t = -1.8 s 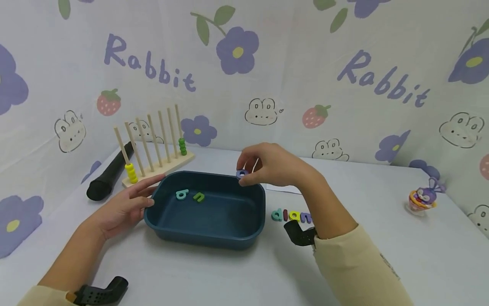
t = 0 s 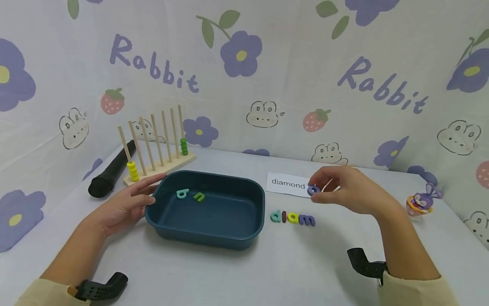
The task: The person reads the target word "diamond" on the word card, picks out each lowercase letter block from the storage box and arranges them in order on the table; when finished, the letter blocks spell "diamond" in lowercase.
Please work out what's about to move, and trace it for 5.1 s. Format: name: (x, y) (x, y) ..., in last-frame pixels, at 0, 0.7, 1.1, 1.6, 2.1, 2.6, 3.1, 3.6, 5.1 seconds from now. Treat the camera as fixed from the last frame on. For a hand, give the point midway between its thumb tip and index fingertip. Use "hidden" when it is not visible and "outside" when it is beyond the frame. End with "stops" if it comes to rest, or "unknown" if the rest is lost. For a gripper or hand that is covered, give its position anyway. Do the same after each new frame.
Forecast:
purple letter o block: (313, 190) (327, 208) (325, 214) (322, 219) stops
right hand: (309, 191) (321, 206) (319, 211) (317, 215) (316, 217) (315, 217) (316, 214) (313, 196) (231, 164)

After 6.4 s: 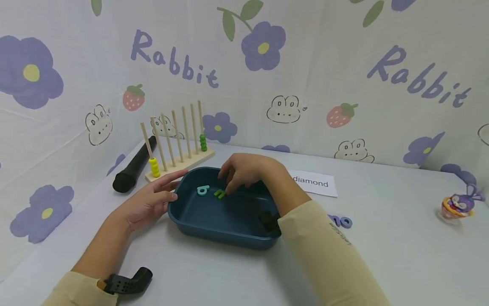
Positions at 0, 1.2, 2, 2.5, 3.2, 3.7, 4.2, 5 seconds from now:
green letter n block: (219, 194) (214, 200) (215, 202) (213, 191) (220, 178) (230, 167) (241, 161) (269, 162)
right hand: (229, 183) (222, 196) (225, 199) (223, 189) (229, 176) (238, 169) (248, 163) (273, 163)

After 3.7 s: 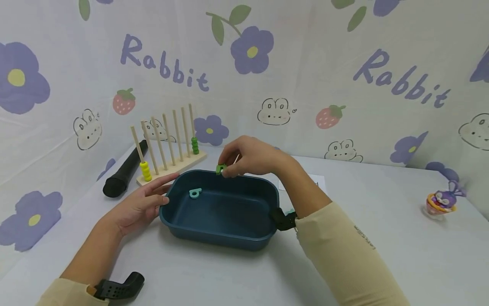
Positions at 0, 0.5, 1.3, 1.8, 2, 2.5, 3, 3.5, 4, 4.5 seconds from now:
green letter n block: (221, 169) (231, 163) (260, 163) (278, 168) (288, 171) (309, 180) (331, 189) (342, 194) (349, 205) (351, 212)
right hand: (229, 170) (238, 164) (263, 165) (281, 170) (290, 172) (308, 181) (327, 188) (336, 191) (343, 203) (346, 209)

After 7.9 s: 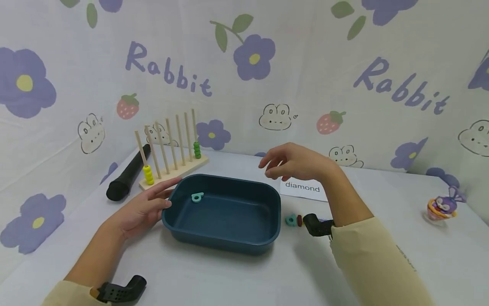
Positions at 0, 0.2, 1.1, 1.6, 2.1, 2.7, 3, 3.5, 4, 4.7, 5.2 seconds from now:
teal letter d block: (197, 197) (197, 197) (197, 197) (197, 197) (197, 197) (194, 202) (195, 204) (197, 207) (198, 199) (207, 185) (218, 176)
right hand: (266, 171) (255, 172) (223, 183) (212, 188) (204, 191) (204, 198) (204, 203) (206, 205) (207, 196) (213, 183) (222, 172)

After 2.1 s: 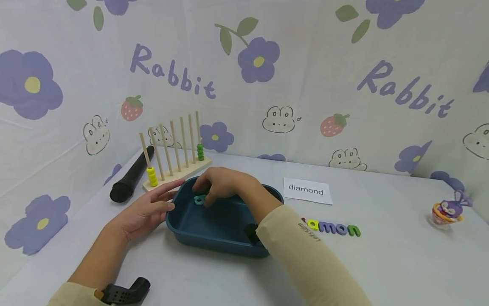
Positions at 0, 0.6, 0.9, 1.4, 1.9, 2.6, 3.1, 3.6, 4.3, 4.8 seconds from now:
teal letter d block: (199, 200) (197, 204) (198, 206) (201, 210) (201, 201) (210, 187) (222, 178) (234, 166) (251, 168) (262, 174)
right hand: (207, 193) (207, 201) (208, 206) (210, 207) (210, 198) (217, 185) (226, 174) (236, 165) (252, 166) (263, 174)

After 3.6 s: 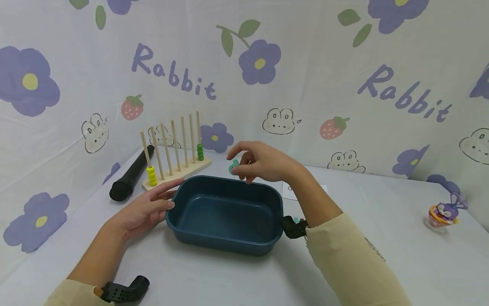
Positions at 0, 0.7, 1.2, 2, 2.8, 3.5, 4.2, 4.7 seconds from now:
teal letter d block: (234, 167) (251, 170) (261, 176) (288, 184) (323, 195) (343, 199) (363, 214) (364, 227)
right hand: (236, 166) (252, 167) (262, 175) (287, 184) (319, 193) (337, 197) (356, 210) (358, 222)

